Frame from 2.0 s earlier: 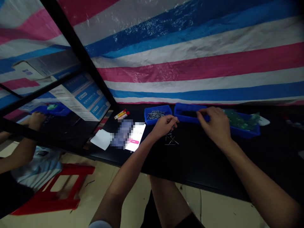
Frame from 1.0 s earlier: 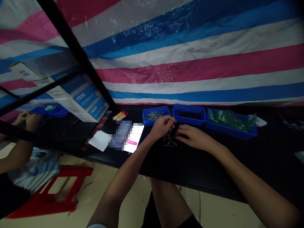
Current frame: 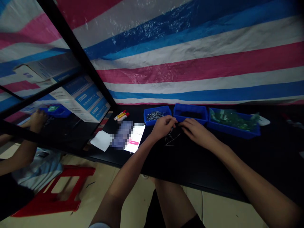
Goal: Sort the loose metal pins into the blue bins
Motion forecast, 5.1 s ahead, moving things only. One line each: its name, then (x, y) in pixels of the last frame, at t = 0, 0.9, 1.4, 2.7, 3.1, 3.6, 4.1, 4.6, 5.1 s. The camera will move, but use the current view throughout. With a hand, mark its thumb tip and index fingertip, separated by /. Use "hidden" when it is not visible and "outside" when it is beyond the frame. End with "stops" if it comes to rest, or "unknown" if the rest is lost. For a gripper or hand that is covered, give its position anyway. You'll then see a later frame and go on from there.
left hand: (176, 119)/(177, 123) (182, 125)/(181, 126) (181, 123)/(179, 124) (172, 113)/(177, 121) (172, 114)/(176, 121) (180, 123)/(178, 127) (179, 121)/(176, 126) (176, 119)/(175, 122) (176, 119)/(174, 123)
right hand: (183, 129)/(177, 128) (183, 125)/(180, 124) (184, 124)/(181, 125) (203, 111)/(203, 108) (187, 130)/(186, 130) (183, 128)/(182, 128) (198, 115)/(194, 115) (185, 125)/(182, 124) (180, 136)/(180, 137)

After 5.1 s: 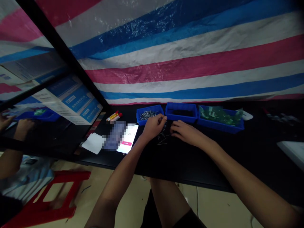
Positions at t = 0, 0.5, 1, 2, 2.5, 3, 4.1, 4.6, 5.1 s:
left hand: (167, 118)/(166, 122) (170, 123)/(170, 127) (154, 110)/(151, 109) (168, 119)/(167, 122) (166, 120)/(165, 122) (167, 120)/(165, 123) (165, 117)/(164, 116) (167, 122)/(169, 121) (164, 116)/(166, 113)
right hand: (172, 134)/(172, 135) (174, 124)/(172, 125) (173, 128)/(169, 125) (177, 120)/(173, 118) (185, 114)/(182, 110) (179, 126)/(179, 126) (173, 126)/(168, 118) (174, 127)/(167, 125) (180, 118)/(176, 110)

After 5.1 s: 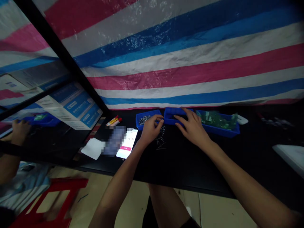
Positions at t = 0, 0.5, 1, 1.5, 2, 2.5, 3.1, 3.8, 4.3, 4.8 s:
left hand: (163, 120)/(164, 118) (163, 121)/(164, 120) (163, 121)/(164, 120) (162, 120)/(163, 119) (164, 121)/(165, 120) (163, 121)/(165, 121) (164, 122)/(165, 123) (165, 123)/(166, 124) (165, 123)/(165, 124) (166, 122)/(164, 130)
right hand: (178, 123)/(174, 115) (173, 135)/(165, 135) (173, 133)/(171, 134) (172, 131)/(167, 129) (187, 118)/(182, 112) (180, 135)/(184, 134) (173, 142)/(176, 139) (170, 138)/(168, 137) (166, 144)/(166, 145) (173, 128)/(172, 130)

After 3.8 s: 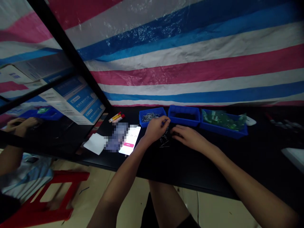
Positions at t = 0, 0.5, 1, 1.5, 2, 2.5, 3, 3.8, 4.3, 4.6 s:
thin metal pin: hidden hidden hidden hidden hidden hidden hidden (174, 127) (175, 125) (173, 121)
left hand: (170, 121)/(171, 122) (170, 120)/(170, 122) (171, 120)/(169, 128) (172, 123)/(171, 122) (164, 115)/(162, 117) (158, 113)/(157, 111) (159, 114)/(159, 112) (171, 120)/(171, 120) (174, 124)/(174, 126) (169, 120)/(170, 119)
right hand: (174, 136)/(172, 135) (170, 142)/(169, 144) (178, 127)/(177, 128) (180, 123)/(179, 123) (181, 122)/(179, 122) (174, 135)/(166, 133) (172, 135)/(168, 134) (177, 129)/(177, 130) (178, 126)/(176, 124) (179, 124)/(177, 120)

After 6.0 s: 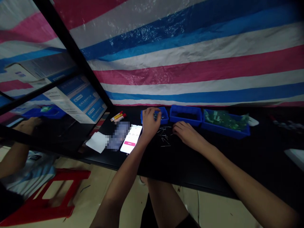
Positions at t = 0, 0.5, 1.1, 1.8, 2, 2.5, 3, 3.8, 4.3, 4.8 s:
right hand: (176, 132)/(173, 134) (176, 132)/(172, 130) (174, 135)/(174, 135) (174, 134)/(171, 134) (173, 134)/(171, 134) (174, 133)/(170, 134) (175, 134)/(170, 134) (173, 137)/(170, 138) stops

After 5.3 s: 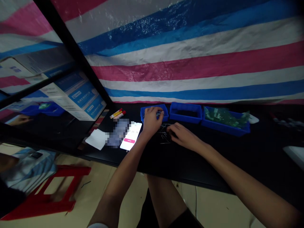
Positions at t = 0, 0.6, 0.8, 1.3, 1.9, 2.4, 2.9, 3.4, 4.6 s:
thin metal pin: hidden hidden hidden hidden hidden hidden (169, 125) (177, 119) (176, 120)
left hand: (162, 112)/(163, 111) (162, 112)/(163, 111) (163, 112)/(163, 112) (163, 112)/(164, 112) (163, 112)/(163, 111) (163, 112)/(163, 112) (165, 112)/(166, 113) (176, 120)/(176, 120) (175, 121)/(176, 120)
right hand: (173, 135)/(167, 133) (172, 135)/(168, 133) (172, 135)/(167, 135) (171, 136)/(164, 132) (171, 135)/(168, 135) (172, 135)/(170, 136) (175, 126)/(173, 127) (178, 119)/(177, 119) (177, 120)/(177, 120)

